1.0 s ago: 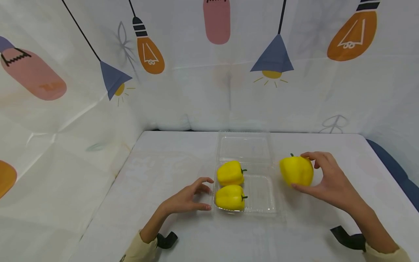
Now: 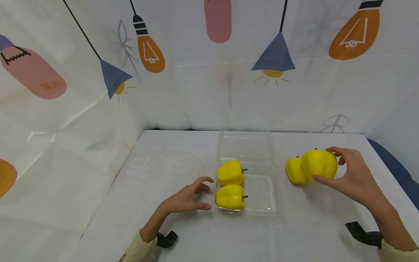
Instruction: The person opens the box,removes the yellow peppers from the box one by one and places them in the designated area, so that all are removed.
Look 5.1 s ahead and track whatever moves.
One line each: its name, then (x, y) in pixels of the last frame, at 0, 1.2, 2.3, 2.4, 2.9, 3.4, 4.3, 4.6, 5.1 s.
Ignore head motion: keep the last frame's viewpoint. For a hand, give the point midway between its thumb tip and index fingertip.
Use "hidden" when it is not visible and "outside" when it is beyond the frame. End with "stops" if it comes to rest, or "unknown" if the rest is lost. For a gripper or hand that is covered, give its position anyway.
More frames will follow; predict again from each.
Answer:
right hand: (326, 166) (331, 168) (326, 168) (325, 168) (311, 168) (293, 174) (271, 184) (264, 187) (253, 192)

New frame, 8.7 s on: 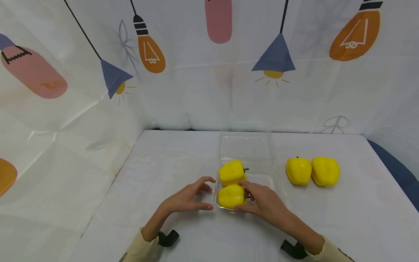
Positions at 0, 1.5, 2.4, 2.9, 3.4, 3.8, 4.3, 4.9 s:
yellow bell pepper: (232, 196) (231, 197) (231, 196) (233, 194) (241, 193) (251, 192) (262, 189) (279, 186)
right hand: (237, 199) (235, 200) (237, 199) (241, 197) (249, 196) (257, 195) (270, 192) (289, 190)

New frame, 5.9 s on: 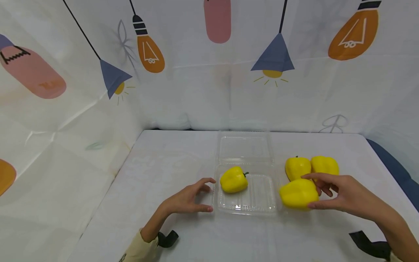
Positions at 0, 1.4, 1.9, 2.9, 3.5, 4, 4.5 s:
yellow bell pepper: (299, 194) (307, 204) stops

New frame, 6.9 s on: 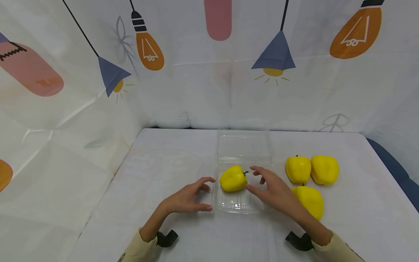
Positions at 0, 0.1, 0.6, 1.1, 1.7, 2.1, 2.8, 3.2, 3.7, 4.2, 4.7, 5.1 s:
yellow bell pepper: (233, 179) (233, 179) (233, 179) (233, 179) (233, 178) (233, 179) (233, 180) (233, 181) (233, 182) (236, 184) (242, 185) (248, 185)
right hand: (250, 180) (248, 180) (242, 181) (240, 181) (238, 179) (237, 178) (237, 179) (236, 180) (236, 181) (238, 182) (244, 183) (251, 183)

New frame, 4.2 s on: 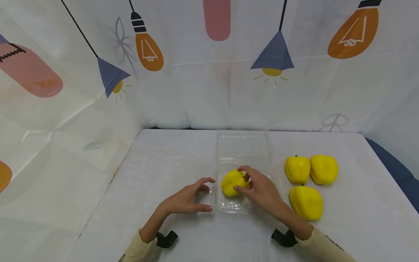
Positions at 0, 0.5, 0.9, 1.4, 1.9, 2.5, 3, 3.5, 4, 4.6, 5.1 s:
yellow bell pepper: (235, 183) (241, 185) (247, 185) (258, 183) (268, 183) (287, 183) (304, 184) (320, 188) (333, 191) (345, 200) (344, 206)
right hand: (237, 182) (243, 183) (250, 183) (263, 180) (275, 179) (299, 179) (316, 177) (331, 181) (344, 183) (356, 190) (352, 196)

